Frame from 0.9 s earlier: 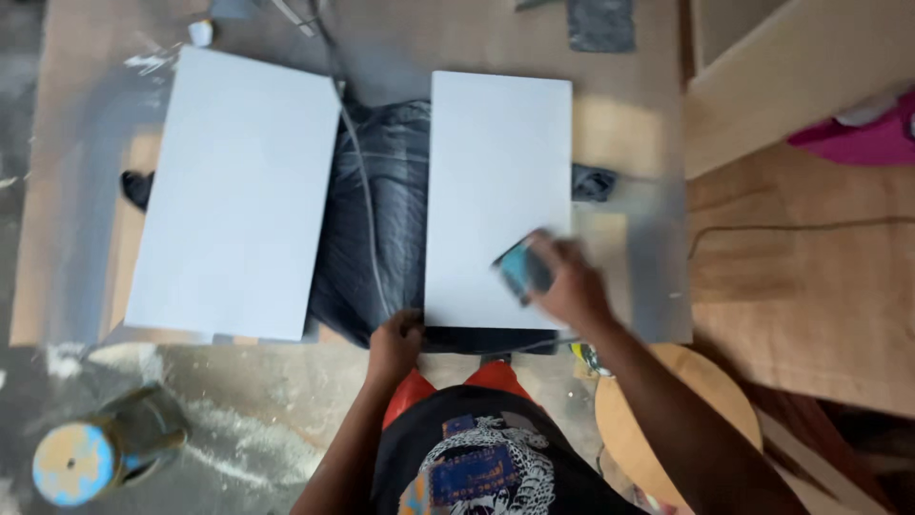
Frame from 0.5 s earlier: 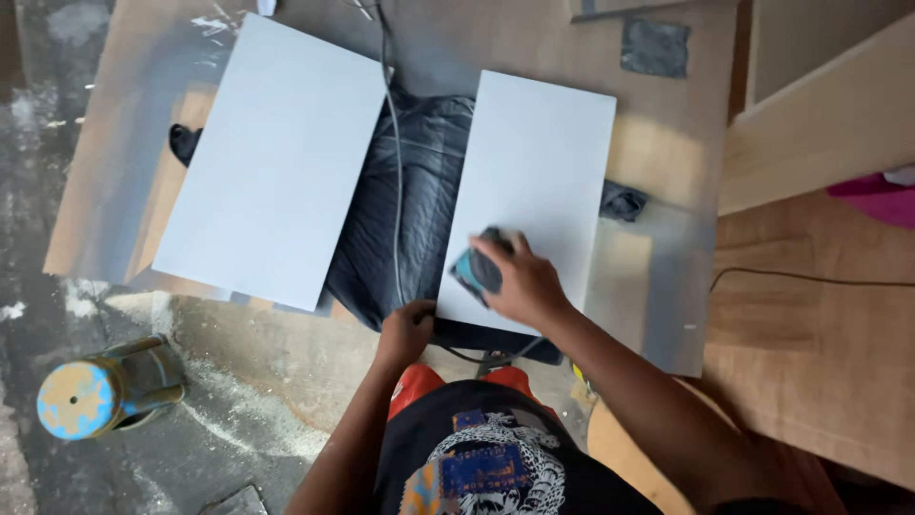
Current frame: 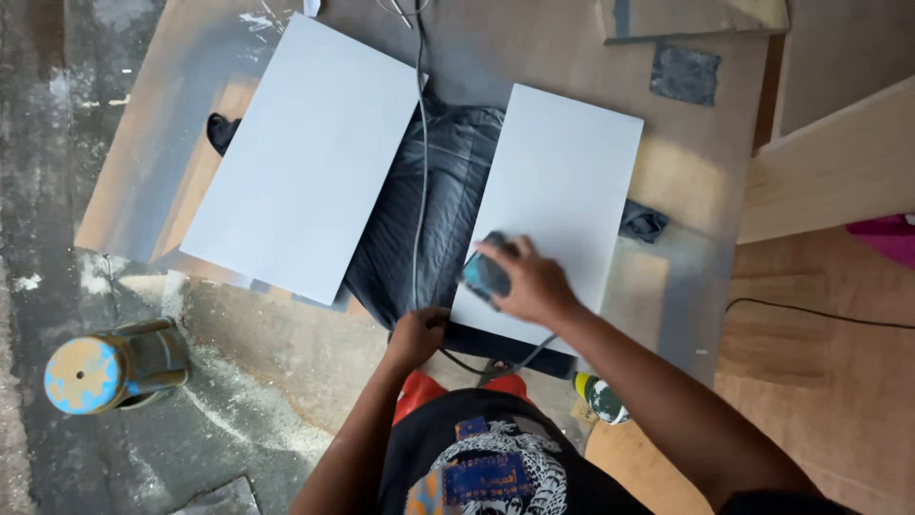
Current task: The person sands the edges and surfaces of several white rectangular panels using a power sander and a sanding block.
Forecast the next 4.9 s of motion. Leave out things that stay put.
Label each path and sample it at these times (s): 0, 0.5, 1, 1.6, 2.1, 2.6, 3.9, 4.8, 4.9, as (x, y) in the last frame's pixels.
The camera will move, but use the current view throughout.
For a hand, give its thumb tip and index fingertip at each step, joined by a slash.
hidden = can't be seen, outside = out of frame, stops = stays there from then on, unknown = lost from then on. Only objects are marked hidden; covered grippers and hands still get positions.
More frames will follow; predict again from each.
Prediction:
teal and black corded power sander: (488, 269) (498, 214) (511, 170) (559, 106) (591, 107) (599, 118) (576, 145) (595, 291) (587, 280)
left hand: (440, 329)/(450, 312) (444, 329)/(449, 309) (455, 315)/(455, 295) (474, 308)/(458, 304) (473, 310)/(461, 299) (475, 310)/(459, 299) (430, 291)/(416, 294) (461, 329)/(472, 319) (455, 331)/(461, 318)
right hand: (498, 289)/(482, 236) (505, 227)/(501, 175) (515, 186)/(516, 132) (564, 107)/(580, 55) (592, 105)/(618, 60) (602, 124)/(625, 72) (576, 154)/(611, 111) (590, 303)/(639, 267) (581, 295)/(630, 257)

